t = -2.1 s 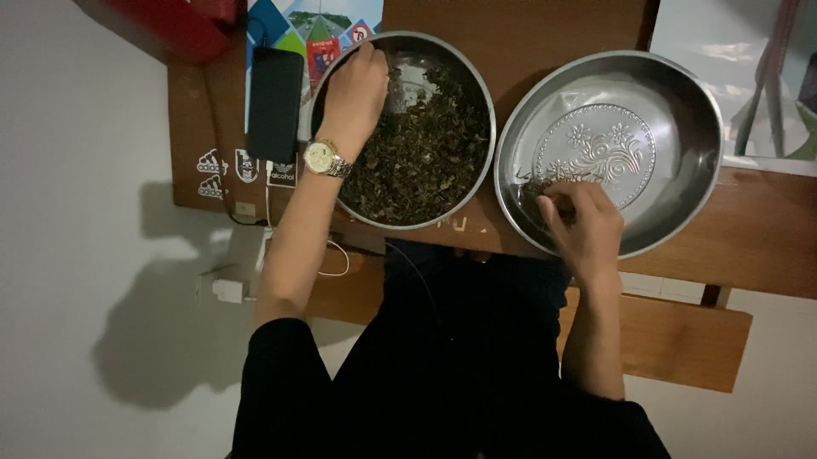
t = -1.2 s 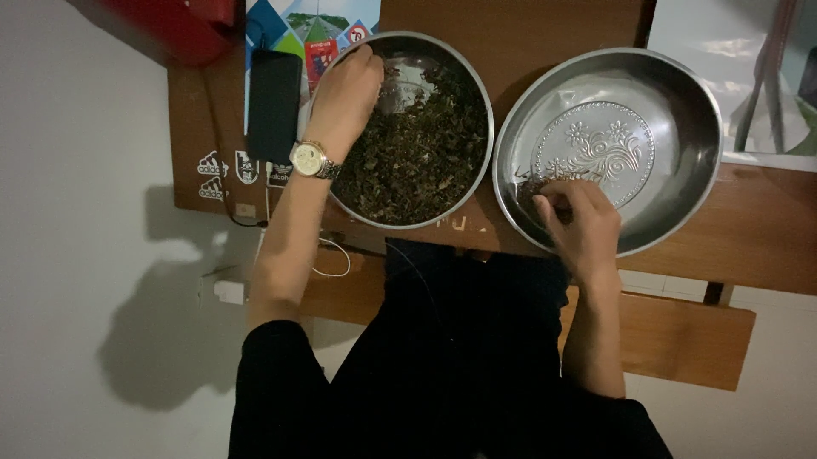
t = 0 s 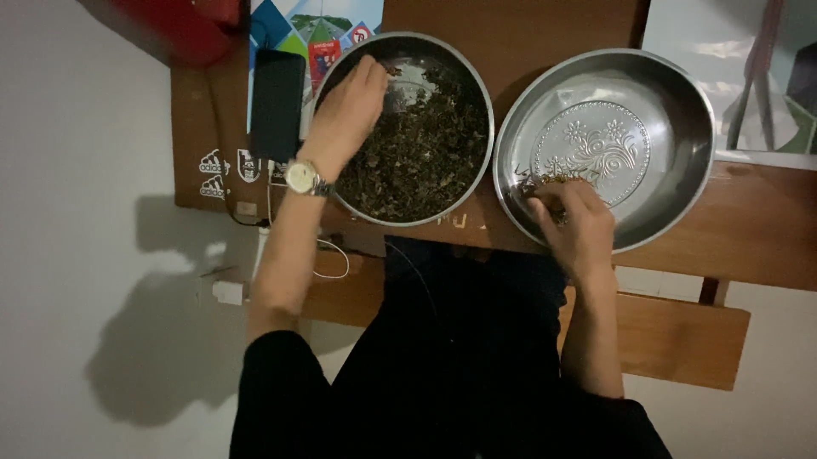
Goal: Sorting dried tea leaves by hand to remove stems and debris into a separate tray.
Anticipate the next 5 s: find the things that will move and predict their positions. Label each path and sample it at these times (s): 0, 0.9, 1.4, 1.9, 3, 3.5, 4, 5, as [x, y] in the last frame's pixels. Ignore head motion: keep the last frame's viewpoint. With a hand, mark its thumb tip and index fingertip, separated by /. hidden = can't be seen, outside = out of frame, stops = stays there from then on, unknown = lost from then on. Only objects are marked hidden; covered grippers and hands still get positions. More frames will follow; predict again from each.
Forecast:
small dried tea stem: hidden hidden hidden hidden hidden [470, 194] [499, 192] hidden
left hand: [377, 89]/[378, 89] [462, 219]/[467, 215] [465, 203]/[473, 200] [373, 106]/[387, 98] [397, 116]/[400, 108] [465, 199]/[469, 198] [451, 175]/[448, 177] [413, 121]/[408, 119]
right hand: [532, 198]/[540, 194] [466, 215]/[472, 210] [484, 208]/[486, 204] [557, 188]/[560, 181] [551, 179]/[554, 178] [469, 197]/[472, 192] [501, 191]/[506, 191] [545, 182]/[555, 181]

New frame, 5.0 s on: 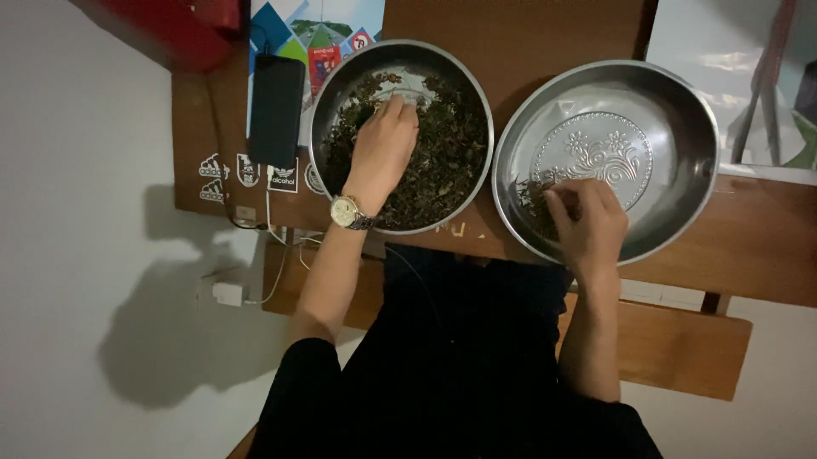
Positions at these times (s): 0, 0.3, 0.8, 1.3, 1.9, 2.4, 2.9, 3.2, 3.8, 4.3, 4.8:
left hand: [414, 126]/[409, 124] [420, 128]/[414, 124] [409, 135]/[420, 118] [412, 139]/[419, 112] [469, 205]/[476, 209] [460, 211]/[463, 208] [432, 156]/[426, 165] [419, 97]/[416, 96] [413, 98]/[426, 89] [410, 106]/[420, 77] [420, 97]/[423, 86]
right hand: [547, 191]/[557, 190] [546, 191]/[555, 190] [543, 195]/[552, 192] [538, 196]/[544, 195] [476, 207]/[480, 204] [466, 207]/[469, 204] [532, 192]/[535, 187] [550, 191]/[553, 184] [546, 193]/[552, 189] [541, 191]/[545, 187] [536, 192]/[540, 190]

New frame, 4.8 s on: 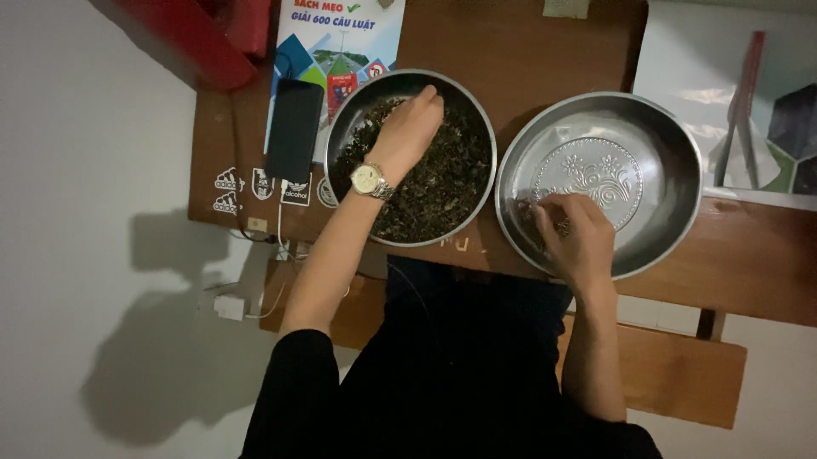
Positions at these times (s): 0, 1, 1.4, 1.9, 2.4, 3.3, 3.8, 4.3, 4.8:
small dried tea stem: hidden hidden hidden [482, 209] [583, 194] hidden hidden hidden hidden
left hand: [430, 121]/[433, 111] [415, 125]/[430, 104] [415, 149]/[427, 138] [470, 214]/[468, 214] [464, 213]/[460, 221] [562, 316]/[593, 257] [505, 346]/[555, 287] [538, 274]/[550, 225] [441, 259]/[447, 251]
right hand: [538, 208]/[541, 205] [539, 208]/[543, 205] [517, 211]/[520, 206] [481, 214]/[481, 213] [582, 198]/[581, 192] [302, 145]/[279, 133] [250, 229]/[256, 236] [394, 177]/[406, 182] [407, 207]/[390, 158]

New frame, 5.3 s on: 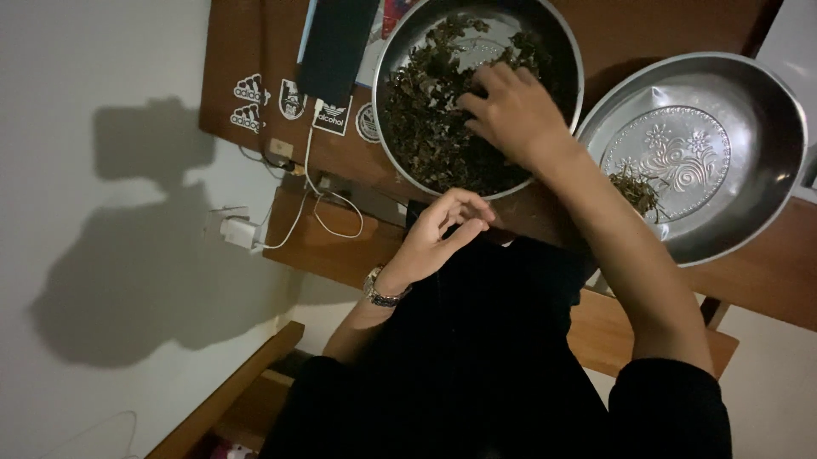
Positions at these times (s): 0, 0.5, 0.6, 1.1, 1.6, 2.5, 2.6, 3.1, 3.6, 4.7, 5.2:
small dried tea stem: hidden hidden hidden hidden hidden hidden hidden hidden hidden [459, 133] [484, 142]
left hand: [480, 220]/[488, 211] [470, 222]/[477, 214] [467, 222]/[477, 214] [466, 224]/[477, 217] [468, 226]/[477, 218] [470, 226]/[479, 219] [471, 226]/[481, 219] [470, 226]/[479, 219] [468, 227]/[478, 220] [447, 142]/[447, 130] [474, 142]/[477, 145]
right hand: [471, 125]/[466, 100] [432, 106]/[442, 107] [432, 108]/[443, 106] [435, 100]/[443, 104] [429, 111]/[437, 103] [459, 93]/[463, 88] [479, 83]/[481, 81] [431, 101]/[437, 102] [435, 90]/[441, 107] [462, 131]/[468, 132] [482, 143]/[490, 142]

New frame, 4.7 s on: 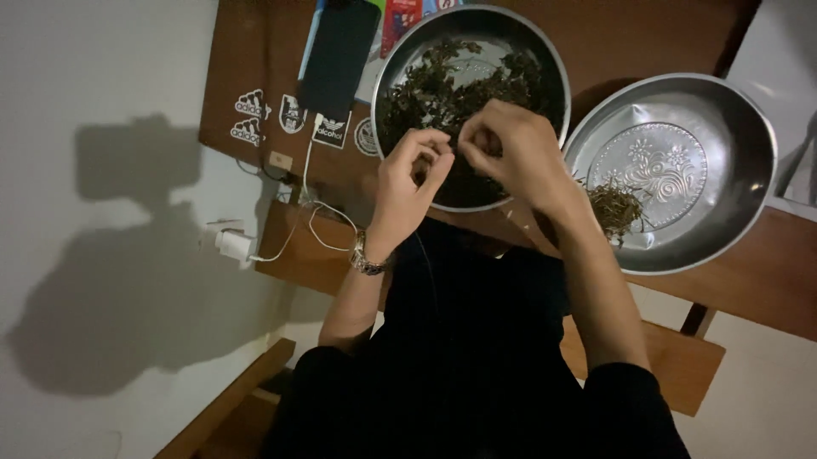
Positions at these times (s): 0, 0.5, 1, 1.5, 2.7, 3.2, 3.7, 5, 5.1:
small dried tea stem: [457, 143] [481, 151] [519, 145] [561, 153] [631, 165] [644, 172] hidden hidden hidden
left hand: [447, 150]/[446, 139] [472, 151]/[475, 153] [508, 150]/[514, 144] [541, 164]/[544, 155] [636, 168]/[639, 167] [632, 168]/[630, 166] [489, 165]/[489, 161] [419, 82]/[430, 80] [416, 77]/[427, 80]
right hand: [461, 141]/[466, 142] [480, 152]/[487, 151] [524, 153]/[526, 146] [579, 162]/[565, 160] [621, 163]/[617, 167] [654, 171]/[643, 174] [622, 186]/[613, 187] [600, 202]/[591, 199] [599, 201]/[590, 198]

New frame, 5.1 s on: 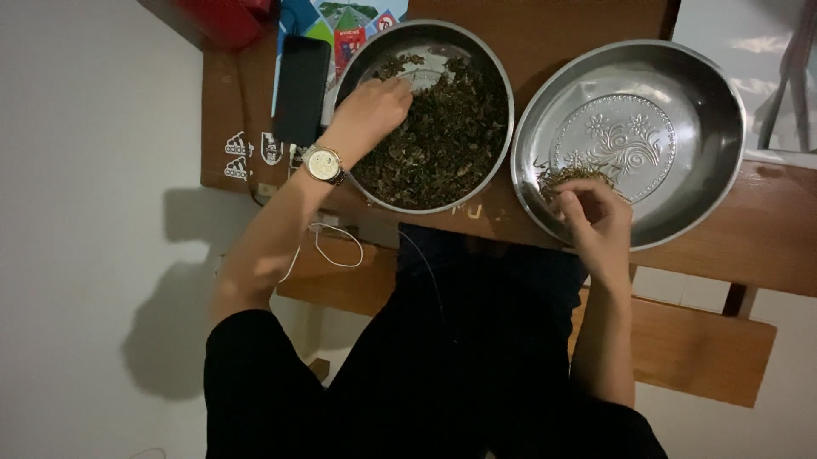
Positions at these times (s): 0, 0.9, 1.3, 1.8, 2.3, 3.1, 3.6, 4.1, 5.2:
small dried tea stem: hidden hidden hidden [465, 124] [518, 188] hidden hidden hidden hidden
left hand: [387, 104]/[397, 104] [396, 104]/[400, 104] [382, 105]/[408, 82] [449, 150]/[457, 141] [505, 190]/[507, 186] [438, 110]/[440, 106] [428, 88]/[448, 85] [439, 86]/[447, 90] [416, 93]/[449, 72]
right hand: [562, 193]/[556, 191] [559, 194]/[553, 192] [561, 195]/[553, 193] [519, 192]/[518, 185] [517, 192]/[514, 195] [597, 183]/[601, 176] [591, 184]/[596, 180] [585, 186]/[591, 184] [578, 185]/[582, 183]

